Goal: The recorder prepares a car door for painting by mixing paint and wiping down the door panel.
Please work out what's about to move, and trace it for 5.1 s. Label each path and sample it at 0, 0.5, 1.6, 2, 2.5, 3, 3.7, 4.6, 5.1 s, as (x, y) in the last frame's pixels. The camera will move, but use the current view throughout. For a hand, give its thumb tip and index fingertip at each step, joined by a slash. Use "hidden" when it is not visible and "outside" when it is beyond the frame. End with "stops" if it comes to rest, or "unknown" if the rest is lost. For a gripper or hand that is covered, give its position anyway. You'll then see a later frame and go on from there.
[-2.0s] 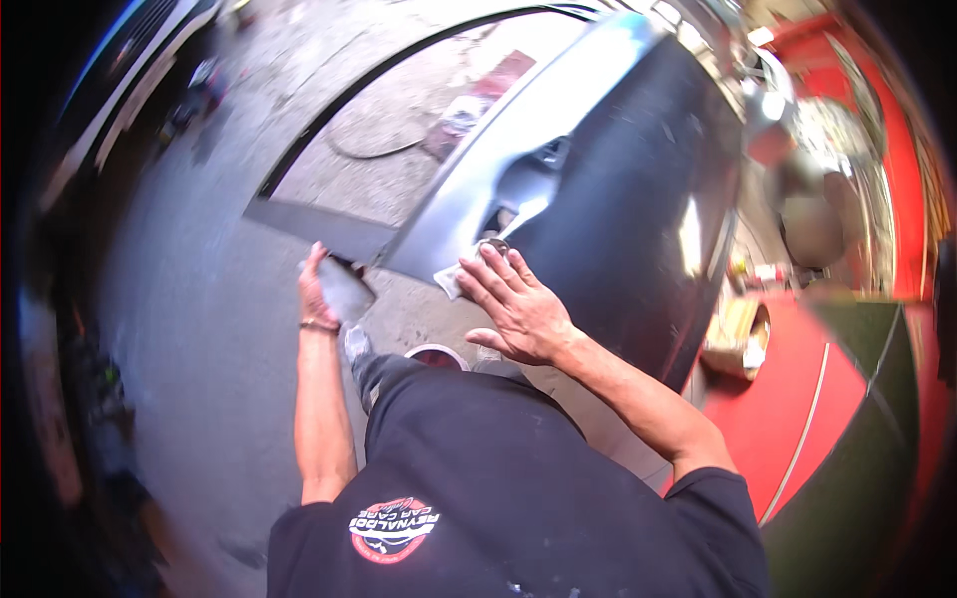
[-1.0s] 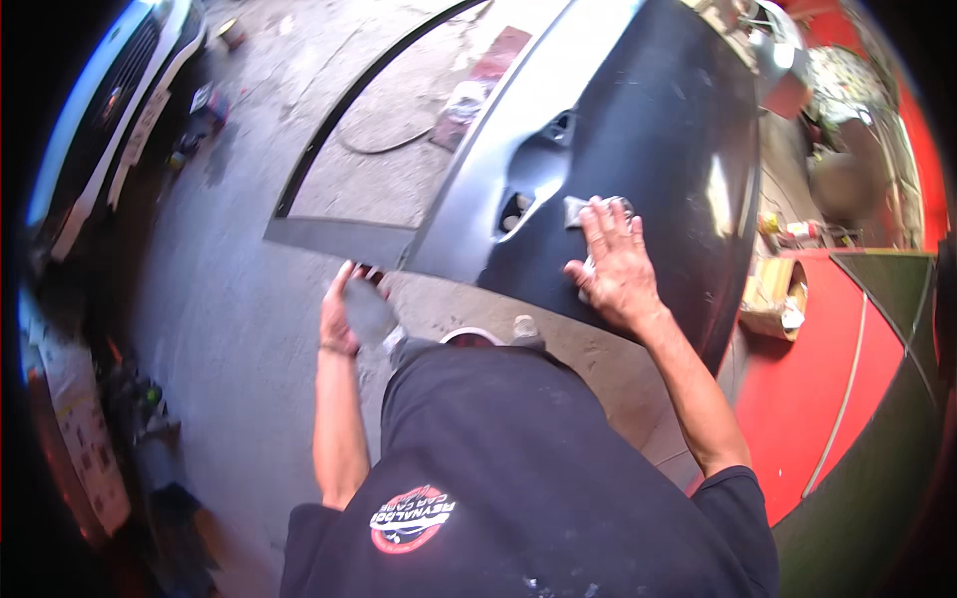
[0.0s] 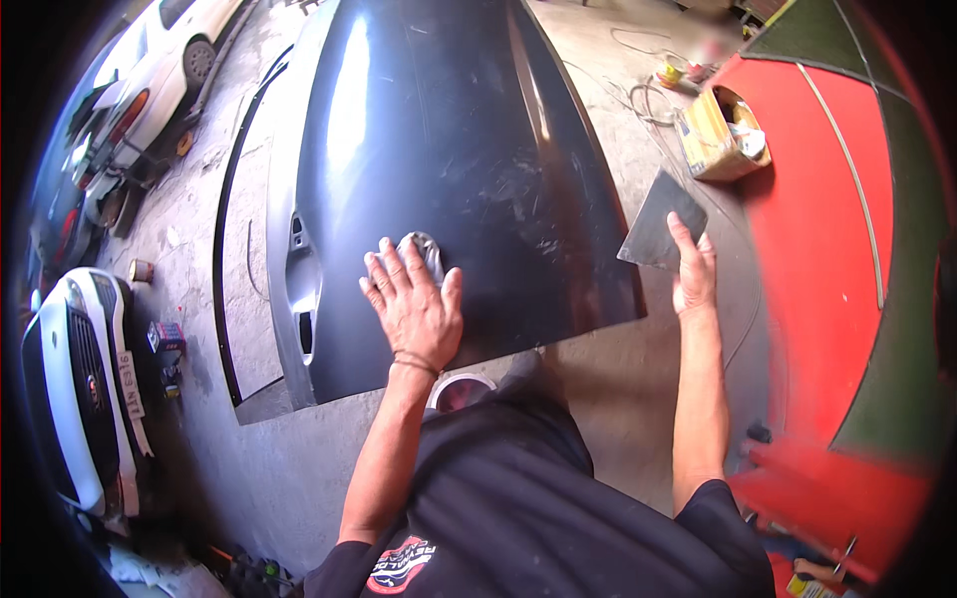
white wiping rag: (423, 257) (518, 213) (579, 282) (594, 176) (602, 191) (610, 206) (611, 168) (633, 214) (614, 272)
flat metal putty spreader: (662, 223) (625, 232) (636, 238) (639, 236) (642, 225) (658, 260) (705, 321) (664, 323) (686, 311)
left hand: (447, 279)/(398, 247) (545, 244)/(514, 197) (599, 327)/(592, 276) (610, 197)/(588, 157) (559, 53)/(553, 41) (623, 226)/(615, 187) (637, 190)/(606, 150) (649, 233)/(641, 198) (628, 295)/(609, 256)
right hand: (664, 220)/(665, 213) (638, 222)/(630, 219) (654, 231)/(640, 228) (657, 229)/(644, 226) (660, 221)/(650, 217) (672, 261)/(656, 258) (714, 326)/(696, 298) (675, 315)/(658, 312) (694, 300)/(670, 304)

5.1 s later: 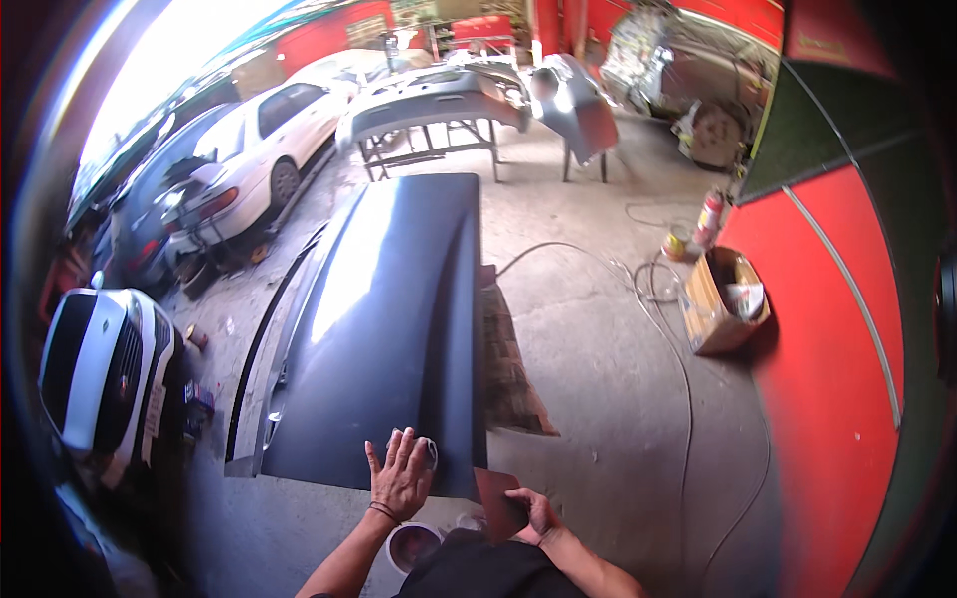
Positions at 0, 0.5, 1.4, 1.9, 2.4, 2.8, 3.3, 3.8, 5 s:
white wiping rag: (426, 454) (291, 425) (284, 452) (299, 412) (352, 383) (365, 364) (284, 432) (319, 431) (281, 439)
flat metal putty spreader: (501, 502) (479, 492) (469, 474) (443, 422) (427, 400) (450, 407) (459, 398) (466, 397) (304, 399)
left hand: (426, 473)/(416, 441) (299, 429)/(285, 413) (283, 449)/(269, 439) (312, 415)/(295, 402) (352, 395)/(344, 375) (368, 376)/(357, 354) (300, 438)/(280, 425) (326, 440)/(308, 420) (282, 440)/(273, 432)
right hand: (509, 494)/(486, 493) (486, 486)/(474, 483) (473, 458)/(465, 465) (444, 407)/(440, 410) (423, 402)/(430, 392) (451, 404)/(459, 399) (453, 394)/(466, 387) (460, 392)/(470, 388) (301, 412)/(304, 402)

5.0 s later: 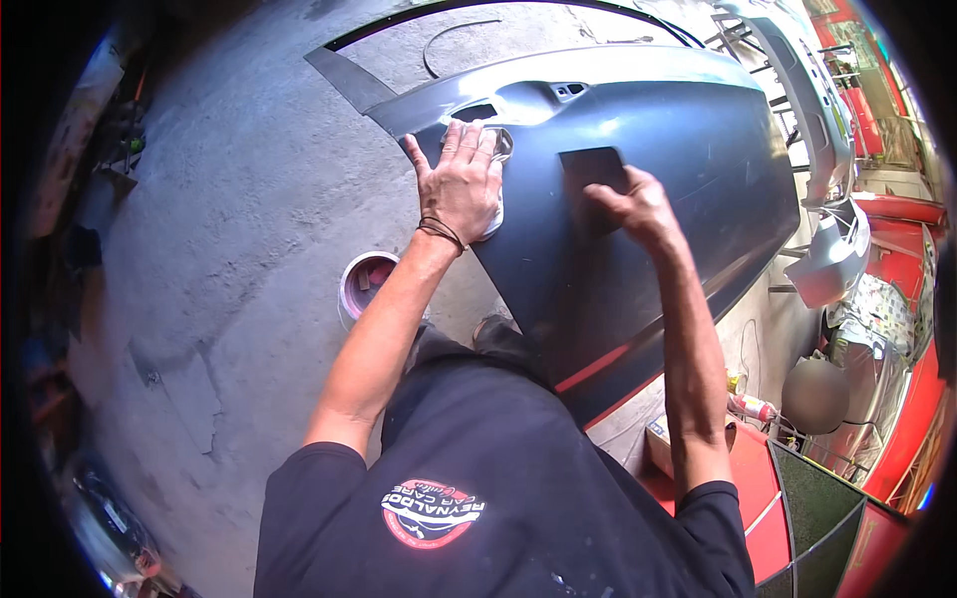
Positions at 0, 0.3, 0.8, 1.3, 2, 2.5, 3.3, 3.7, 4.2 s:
white wiping rag: (490, 161) (490, 159) (488, 156) (603, 260) (533, 138) (439, 111) (441, 105) stops
flat metal putty spreader: (594, 188) (549, 213) (568, 292) (645, 311) (644, 316) (545, 182) (490, 149) (511, 156) (500, 149)
left hand: (493, 167)/(489, 136) (487, 169)/(488, 136) (489, 166)/(489, 129) (591, 293)/(605, 250) (533, 176)/(552, 138) (433, 132)/(449, 100) (435, 120)/(450, 91) unknown
right hand: (575, 197)/(580, 181) (553, 221)/(562, 206) (569, 296)/(574, 282) (652, 313)/(657, 304) (651, 321)/(654, 314) (542, 173)/(552, 184) (492, 138)/(504, 147) (500, 148)/(506, 149) (493, 140)/(502, 141)

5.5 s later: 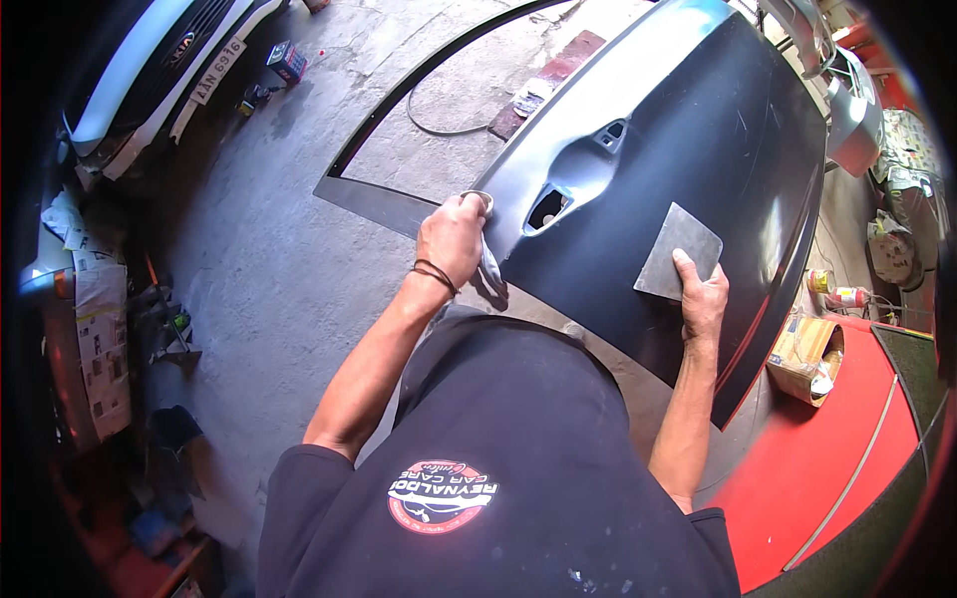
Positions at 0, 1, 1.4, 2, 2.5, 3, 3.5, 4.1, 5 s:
white wiping rag: (486, 251) (528, 233) (529, 232) (464, 198) (480, 209) (480, 209) (477, 207) (462, 191) (695, 48)
flat metal putty spreader: (677, 254) (676, 254) (679, 257) (583, 295) (530, 264) (541, 246) (515, 271) outside (597, 338)
left hand: (483, 217)/(482, 208) (515, 254)/(516, 231) (517, 261)/(520, 230) (450, 219)/(472, 201) (456, 230)/(483, 208) (457, 232)/(482, 208) (454, 228)/(479, 204) (474, 259)/(499, 227) (685, 56)/(698, 50)
right hand: (679, 253)/(683, 248) (678, 254)/(680, 247) (680, 257)/(684, 249) (575, 291)/(589, 292) (532, 258)/(537, 254) (530, 250)/(541, 250) (521, 263)/(534, 262) outside (605, 338)/(610, 354)

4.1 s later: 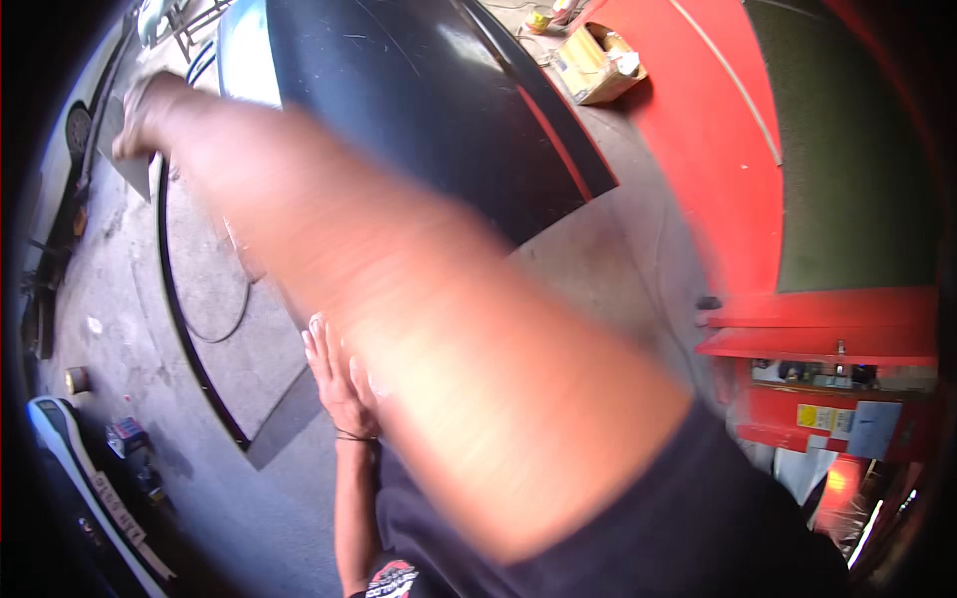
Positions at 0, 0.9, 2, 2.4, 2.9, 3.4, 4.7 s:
white wiping rag: (318, 326) (303, 27) (333, 371) (279, 402) (268, 425) (251, 438) (256, 436)
flat metal putty spreader: (126, 147) (507, 267) (458, 449) (415, 457) (360, 389) (335, 375) (288, 405)
left hand: (385, 344)/(366, 308) (304, 40)/(307, 25) (336, 406)/(332, 375) (302, 427)/(283, 401) (289, 447)/(268, 424) (267, 442)/(246, 434) (275, 443)/(252, 431)
right hand: (182, 126)/(205, 94) (512, 261)/(526, 262) (461, 457)/(467, 438) (416, 465)/(423, 441) (355, 404)/(370, 385) (330, 386)/(337, 366) (287, 421)/(285, 402)

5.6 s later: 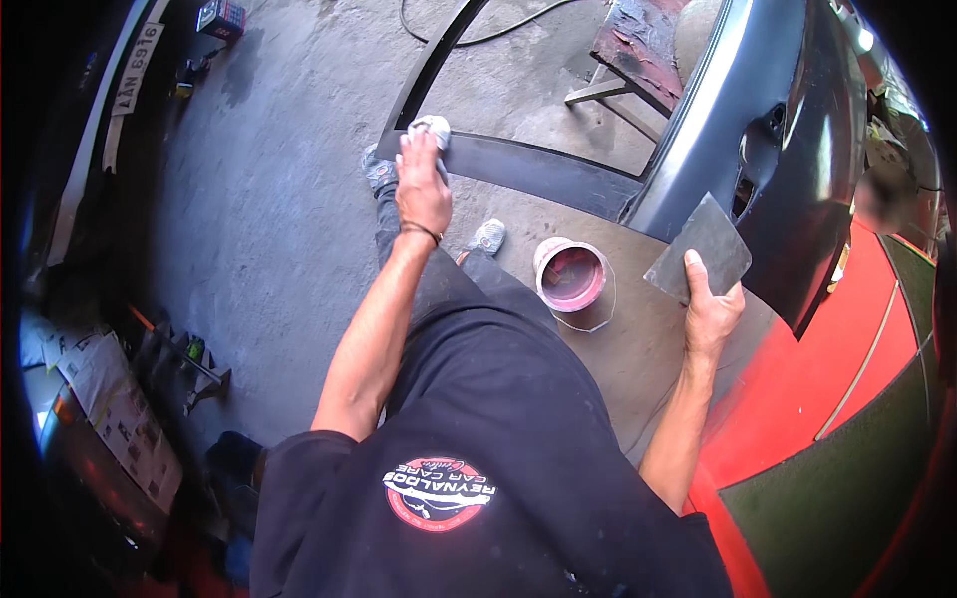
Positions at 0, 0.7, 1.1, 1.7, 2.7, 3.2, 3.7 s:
white wiping rag: (428, 135) (415, 141) (464, 149) (389, 138) (507, 159) (607, 208) (518, 155)
flat metal putty spreader: (698, 251) (683, 226) (682, 225) (530, 155) (651, 225) (690, 307) (631, 245)
left hand: (434, 170)/(436, 131) (419, 180)/(422, 139) (454, 197)/(462, 146) (395, 165)/(388, 133) (485, 200)/(514, 164) (567, 229)/(617, 219) (483, 175)/(522, 161)
right hand: (692, 254)/(700, 248) (682, 225)/(692, 215) (681, 227)/(691, 220) (529, 163)/(542, 149) (637, 228)/(647, 220) (684, 311)/(685, 310) (626, 246)/(634, 252)

